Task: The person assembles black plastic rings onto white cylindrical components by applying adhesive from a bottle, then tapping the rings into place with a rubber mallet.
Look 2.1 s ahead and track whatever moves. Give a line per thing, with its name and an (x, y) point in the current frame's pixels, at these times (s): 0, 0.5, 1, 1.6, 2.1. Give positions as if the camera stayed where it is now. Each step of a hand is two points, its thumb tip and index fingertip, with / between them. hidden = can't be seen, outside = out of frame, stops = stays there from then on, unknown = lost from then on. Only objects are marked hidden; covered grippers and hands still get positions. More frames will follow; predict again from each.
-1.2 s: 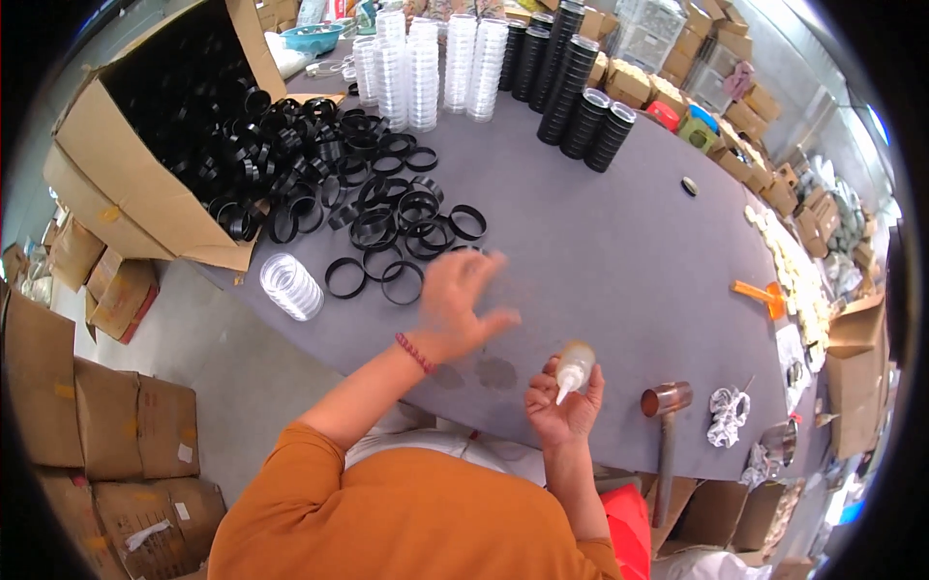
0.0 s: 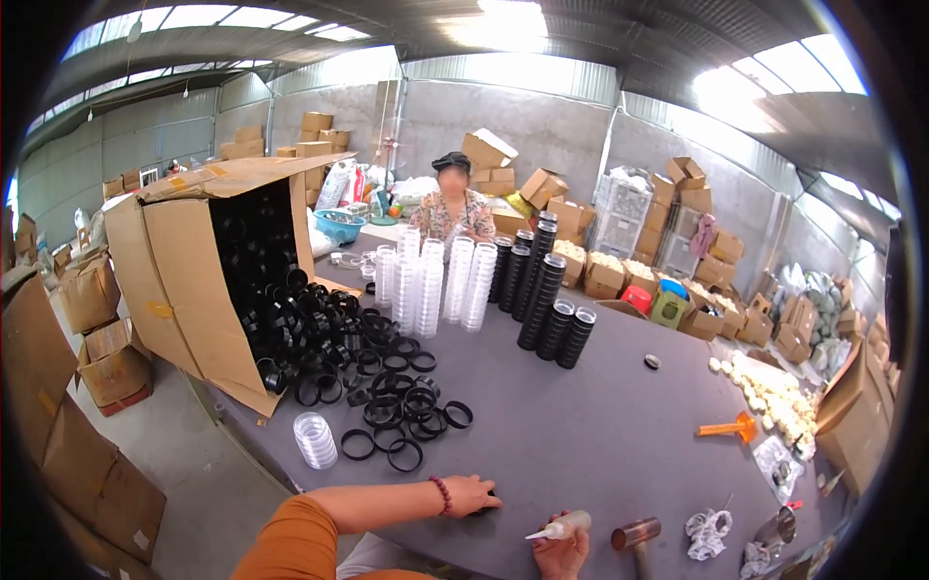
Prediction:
black plastic ring: (483, 503) (484, 481) (484, 495) (478, 486) (479, 486)
translucent glue bottle with nozzle: (568, 525) (598, 497) (600, 483) (601, 482) (647, 488)
left hand: (470, 508)/(501, 504) (476, 474)/(496, 461) (470, 469)/(500, 469) (471, 494)/(491, 473) (472, 462)/(490, 486)
right hand: (581, 529)/(567, 514) (607, 507)/(605, 478) (595, 493)/(611, 458) (594, 495)/(612, 457) (621, 500)/(651, 452)

